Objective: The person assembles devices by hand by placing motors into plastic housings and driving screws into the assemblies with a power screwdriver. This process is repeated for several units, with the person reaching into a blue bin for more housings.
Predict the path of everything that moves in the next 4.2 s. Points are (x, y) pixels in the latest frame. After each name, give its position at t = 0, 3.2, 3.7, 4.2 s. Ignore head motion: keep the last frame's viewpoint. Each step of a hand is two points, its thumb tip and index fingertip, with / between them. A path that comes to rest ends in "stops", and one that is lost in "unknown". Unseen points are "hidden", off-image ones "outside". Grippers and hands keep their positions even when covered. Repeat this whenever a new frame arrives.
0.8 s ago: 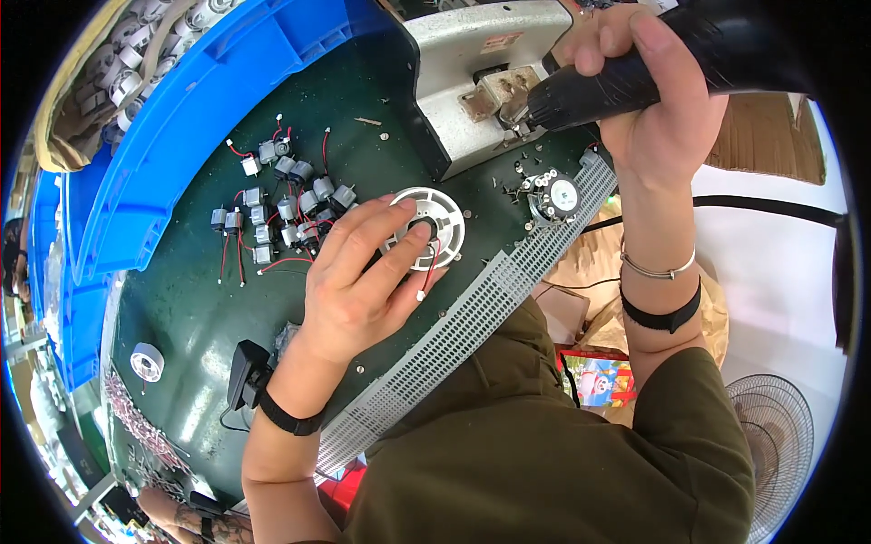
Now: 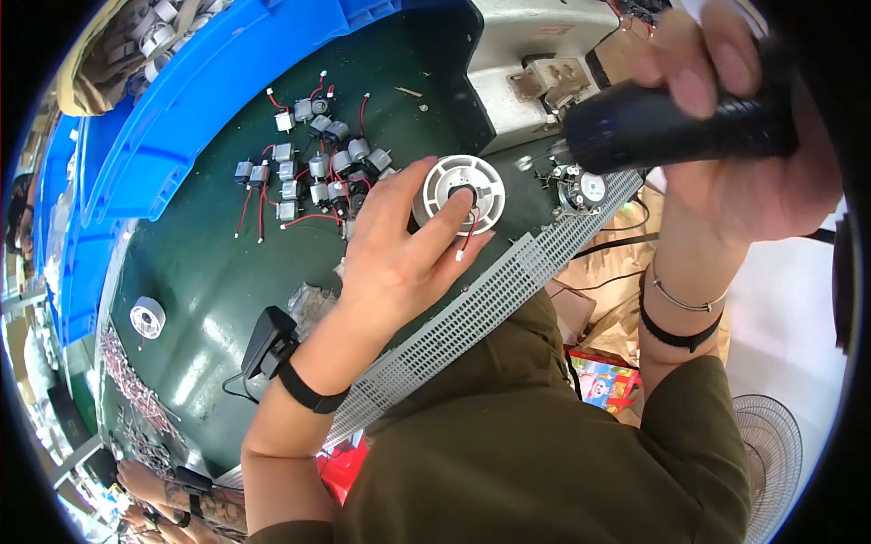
black power screwdriver: (674, 122) (604, 106) (583, 72) (600, 15)
white round housing with motor: (461, 196) (490, 192) (481, 195) (468, 183)
left hand: (465, 234)/(461, 196) (433, 244)/(432, 217) (448, 245)/(456, 209) (474, 232)/(454, 191)

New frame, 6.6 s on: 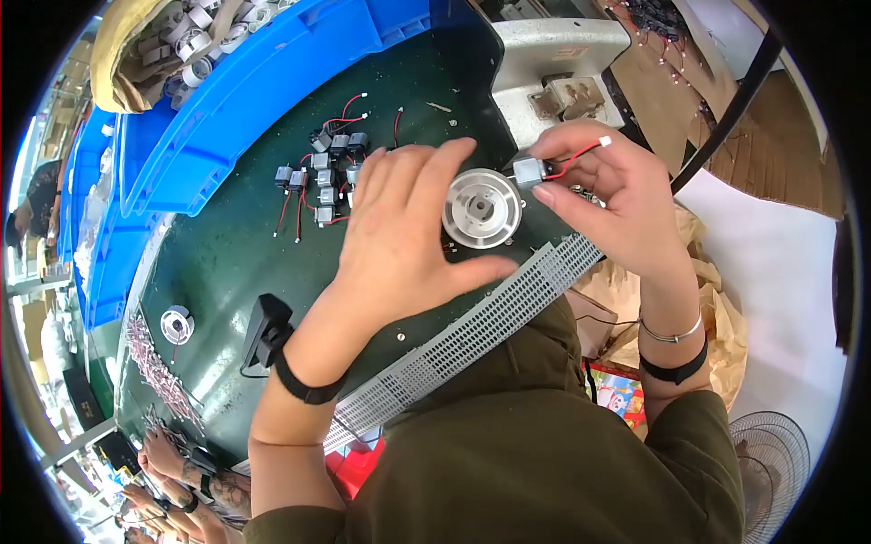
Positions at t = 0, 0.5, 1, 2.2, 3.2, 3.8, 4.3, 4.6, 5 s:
black power screwdriver: outside outside outside (705, 96) (627, 125) (617, 130) outside outside outside
white round plastic housing: (480, 208) (491, 206) (495, 207) (483, 206) (490, 203) (492, 204) (186, 272) (153, 358) (153, 358)
small motor with red wires: (532, 170) (500, 194) (502, 204) (479, 213) (499, 197) (503, 200) (190, 269) hidden hidden
left hand: (486, 255)/(472, 152) (505, 224)/(475, 168) (499, 259)/(506, 212) (479, 249)/(481, 207) (493, 242)/(493, 207) (498, 246)/(497, 208) (215, 268)/(173, 245) (141, 322)/(121, 312) (221, 52)/(236, 33)
right hand: (543, 199)/(538, 155) (497, 215)/(499, 179) unknown

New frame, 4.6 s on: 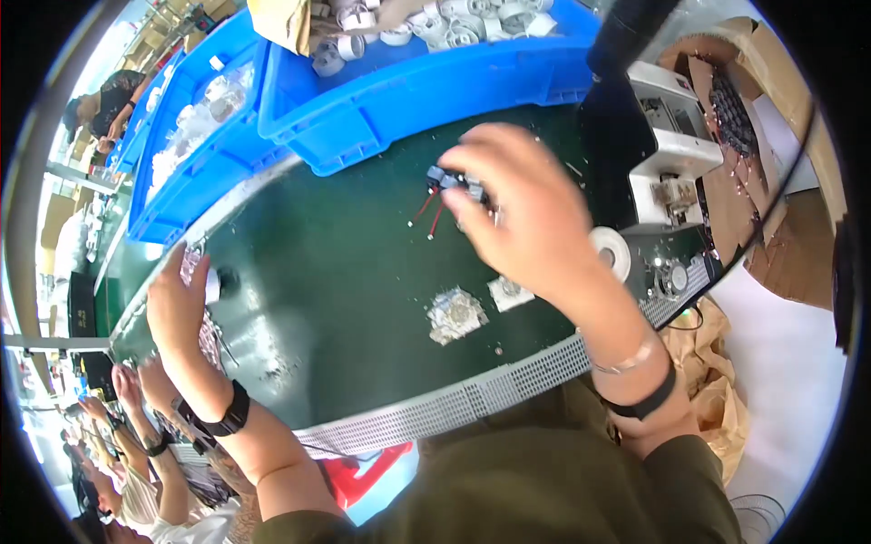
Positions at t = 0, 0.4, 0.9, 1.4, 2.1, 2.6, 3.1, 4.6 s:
black power screwdriver: (631, 33) (631, 33) (631, 33) (631, 33) (631, 33) (631, 33) (651, 95) (726, 223)
white round plastic housing: hidden (398, 26) (412, 30) (629, 255) stops
small motor with red wires: hidden hidden (500, 224) (697, 228) (646, 246) (624, 253) stops
left hand: (211, 252)/(189, 233) (387, 39)/(402, 29) (400, 54)/(395, 40) (606, 292)/(615, 233) (595, 290)/(609, 225) (608, 305)/(598, 227) (590, 287)/(603, 255) (588, 285)/(600, 258)
right hand: (474, 193)/(470, 158) (439, 205)/(433, 201) (486, 273)/(489, 208) (669, 241)/(678, 203) (627, 266)/(627, 243) (625, 263)/(631, 231) unknown

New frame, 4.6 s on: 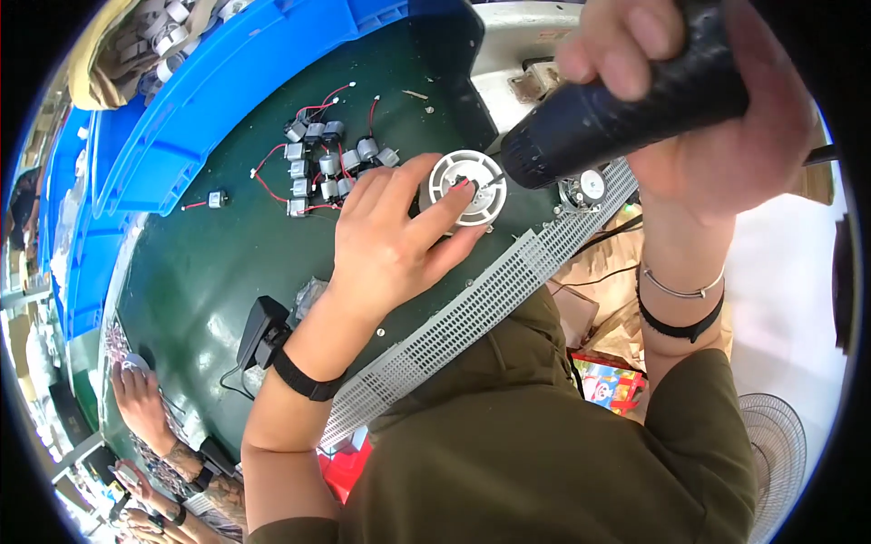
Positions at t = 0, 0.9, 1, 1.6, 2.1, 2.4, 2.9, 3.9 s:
black power screwdriver: (640, 102) (646, 117) (646, 118) (645, 14) outside outside stops
white round plastic housing: (467, 188) (472, 190) (474, 189) (239, 193) (124, 333) stops
small motor with red wires: (465, 186) (464, 186) (466, 185) (218, 211) (115, 335) hidden hidden hidden
small motor with red wires: (218, 199) (218, 199) (218, 199) (216, 199) (214, 199) (271, 202) (374, 186) (576, 123)
left hand: (466, 227)/(465, 192) (473, 229)/(471, 194) (472, 228)/(472, 193) (265, 227)/(212, 204) (228, 208)/(216, 186) (304, 225)/(282, 189) (212, 2)/outside (185, 21)/outside

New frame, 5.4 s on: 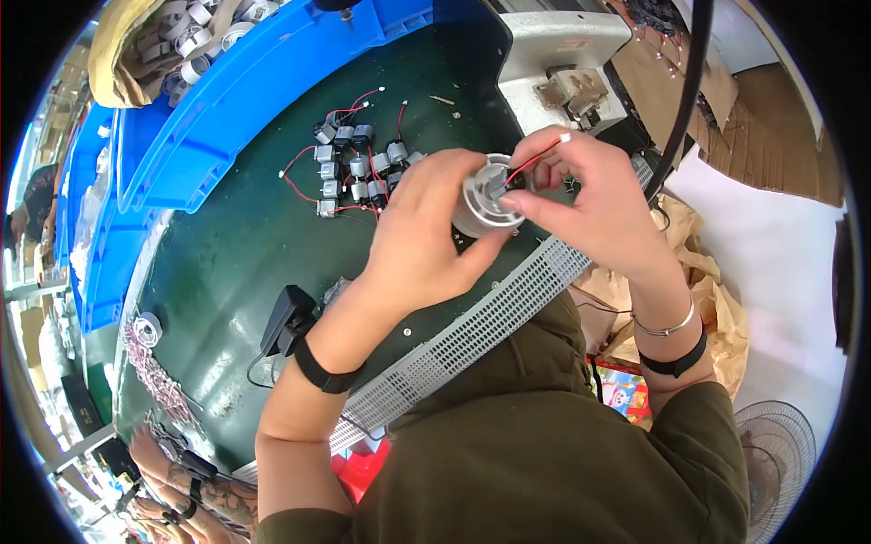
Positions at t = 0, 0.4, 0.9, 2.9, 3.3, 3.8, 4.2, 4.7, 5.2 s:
black power screwdriver: (338, 5) outside outside (676, 76) (689, 124) (653, 109) (657, 116) (676, 137) (665, 25)
white round plastic housing: (493, 192) (497, 186) (512, 198) (481, 206) (487, 197) (497, 191) (499, 192) (504, 193) (192, 287)
small motor with red wires: (498, 188) (500, 180) (510, 196) (481, 204) (485, 195) (497, 188) (499, 190) (503, 194) (299, 284)
left hand: (497, 237)/(481, 161) (512, 223)/(478, 164) (500, 241)/(512, 202) (484, 240)/(493, 198) (493, 235)/(490, 196) (501, 226)/(492, 196) (498, 229)/(494, 192) (507, 238)/(498, 199) (194, 273)/(162, 261)

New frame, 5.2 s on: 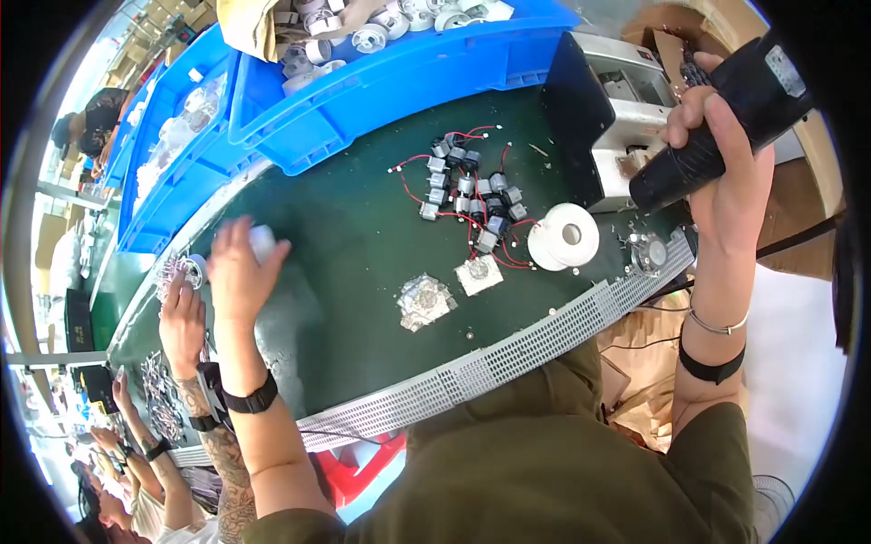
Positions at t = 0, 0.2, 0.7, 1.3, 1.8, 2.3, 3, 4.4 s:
black power screwdriver: (719, 125) (711, 106) outside outside outside outside outside hidden
white round plastic housing: (261, 243) (197, 304) stops
white round plastic housing: hidden hidden hidden hidden (494, 164) (570, 234) (574, 233) (581, 234)
small motor with red wires: (392, 266) (319, 279) (197, 304) stops
small motor with red wires: hidden hidden (493, 154) (560, 213) (643, 192) (593, 222) (581, 231) (582, 233)
left hand: (277, 228)/(249, 205) (396, 146)/(376, 125) (482, 153)/(477, 125) (355, 53)/(366, 34) (463, 190)/(464, 155) (564, 266)/(571, 205) (572, 267)/(586, 191) (574, 268)/(594, 204)
right hand: (707, 107)/(692, 61) (678, 83)/(675, 52) (511, 193)/(510, 126) (548, 239)/(549, 188) (630, 217)/(642, 170) (601, 240)/(595, 208) (594, 244)/(587, 222) (613, 240)/(595, 228)

